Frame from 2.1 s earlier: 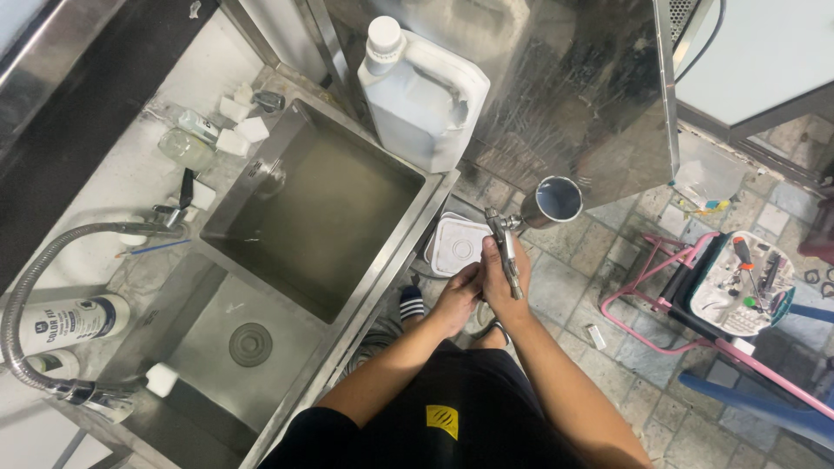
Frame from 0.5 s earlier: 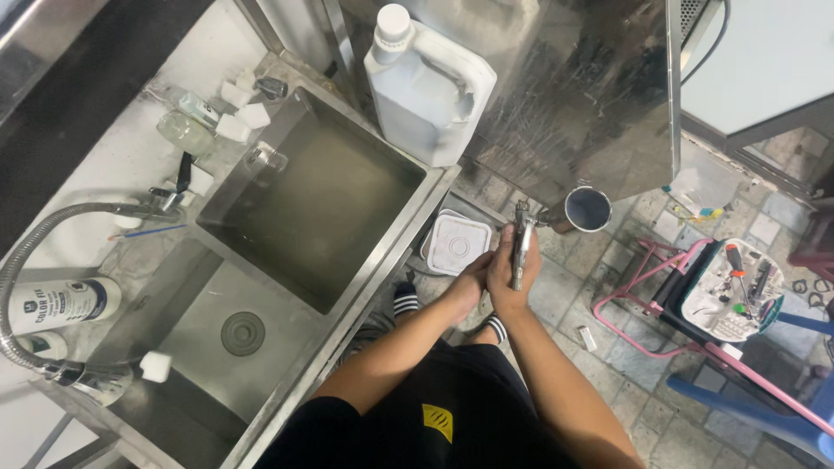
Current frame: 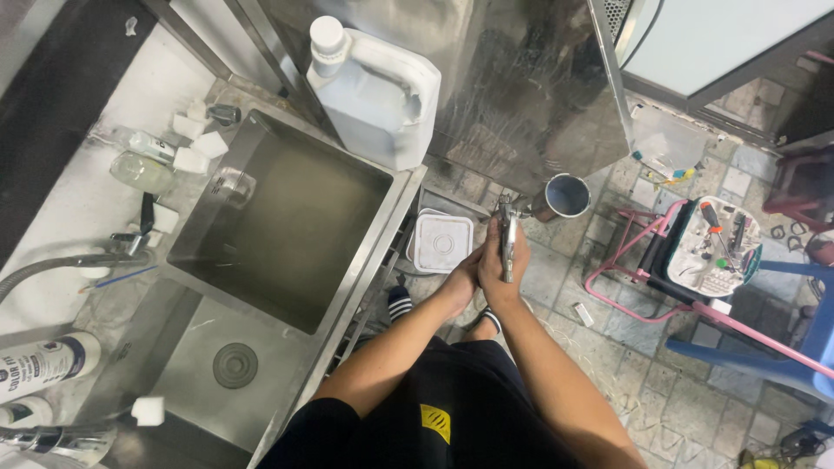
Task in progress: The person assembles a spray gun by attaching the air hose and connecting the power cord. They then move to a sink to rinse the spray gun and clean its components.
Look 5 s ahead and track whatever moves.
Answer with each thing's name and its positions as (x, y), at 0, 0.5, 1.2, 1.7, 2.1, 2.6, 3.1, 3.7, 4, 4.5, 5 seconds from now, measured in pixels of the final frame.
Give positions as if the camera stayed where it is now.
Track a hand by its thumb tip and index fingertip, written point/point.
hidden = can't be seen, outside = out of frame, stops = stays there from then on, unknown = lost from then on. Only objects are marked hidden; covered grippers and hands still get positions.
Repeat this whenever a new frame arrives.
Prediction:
metal spray gun with paint cup: (519, 219) (520, 217) (462, 216) (469, 214) (488, 198) (547, 222) (560, 223) (564, 224) (563, 224) (564, 221) (554, 222)
translucent coiled air hose: (639, 423) (641, 420) hidden hidden hidden (642, 401) (645, 384) stops
left hand: (491, 254)/(500, 236) (493, 253)/(505, 240) (457, 257)/(468, 246) (454, 251)/(468, 245) (459, 245)/(468, 240) (445, 212)/(463, 209) (514, 258)/(522, 252) (521, 262)/(531, 248) (523, 262)/(534, 247) (519, 264)/(531, 248) (519, 255)/(531, 243)
right hand: (493, 222)/(492, 225) (494, 223)/(492, 226) (440, 232)/(445, 242) (442, 224)/(445, 237) (460, 205)/(458, 221) (520, 221)/(516, 230) (538, 215)/(536, 230) (540, 219)/(535, 233) (541, 219)/(537, 232) (541, 217)/(536, 227) (533, 219)/(532, 231)

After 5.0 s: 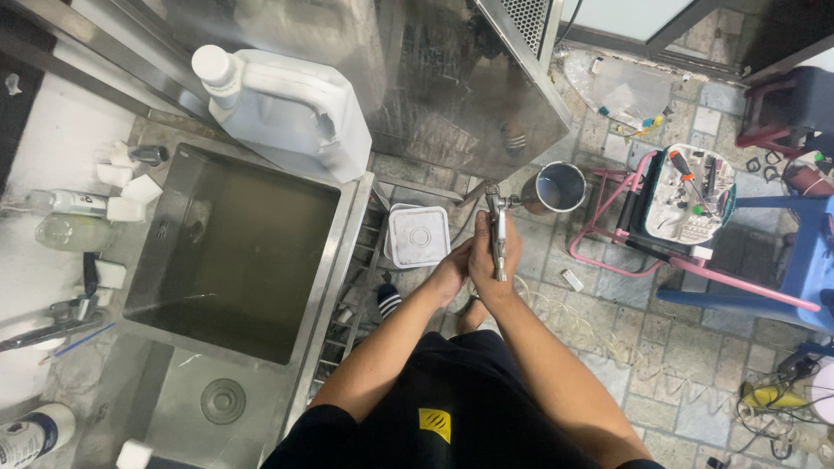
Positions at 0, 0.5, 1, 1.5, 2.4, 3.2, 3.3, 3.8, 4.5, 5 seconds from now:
metal spray gun with paint cup: (508, 211) (513, 216) (513, 217) (508, 217) (535, 224) (520, 222) (513, 222) (527, 223) (519, 230) (512, 231)
left hand: (481, 248)/(493, 232) (482, 253)/(494, 239) (479, 252)/(492, 240) (477, 252)/(491, 241) (485, 263)/(497, 257) (468, 261)/(482, 263) (469, 261)/(482, 263) (472, 264)/(486, 271) (485, 274)/(495, 264) (485, 280)/(488, 273)
right hand: (481, 216)/(483, 227) (485, 218)/(487, 228) (484, 221)/(485, 234) (481, 224)/(481, 236) (504, 227)/(503, 236) (493, 227)/(490, 240) (487, 231)/(485, 242) (502, 229)/(498, 241) (493, 237)/(496, 248) (495, 242)/(491, 263)

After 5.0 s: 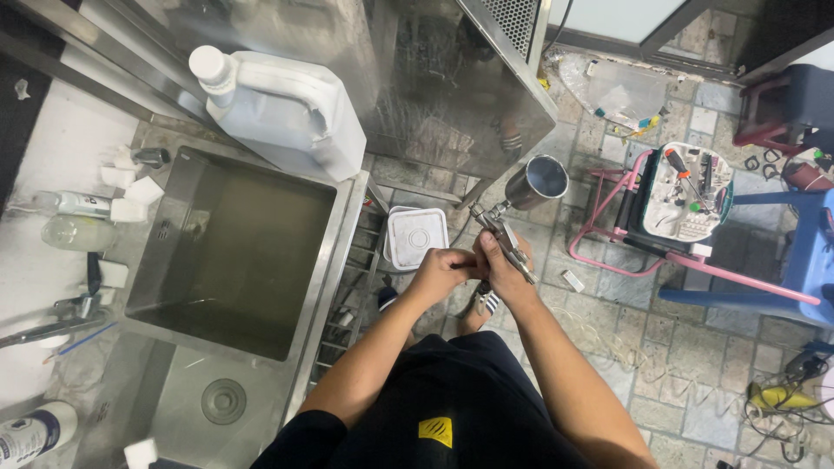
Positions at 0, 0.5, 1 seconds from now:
metal spray gun with paint cup: (502, 221) (529, 221) (541, 225)
left hand: (479, 273)/(481, 267) (487, 272)/(496, 264) (495, 269)/(502, 260)
right hand: (485, 232)/(483, 254) (505, 226)/(502, 245) (516, 227)/(511, 243)

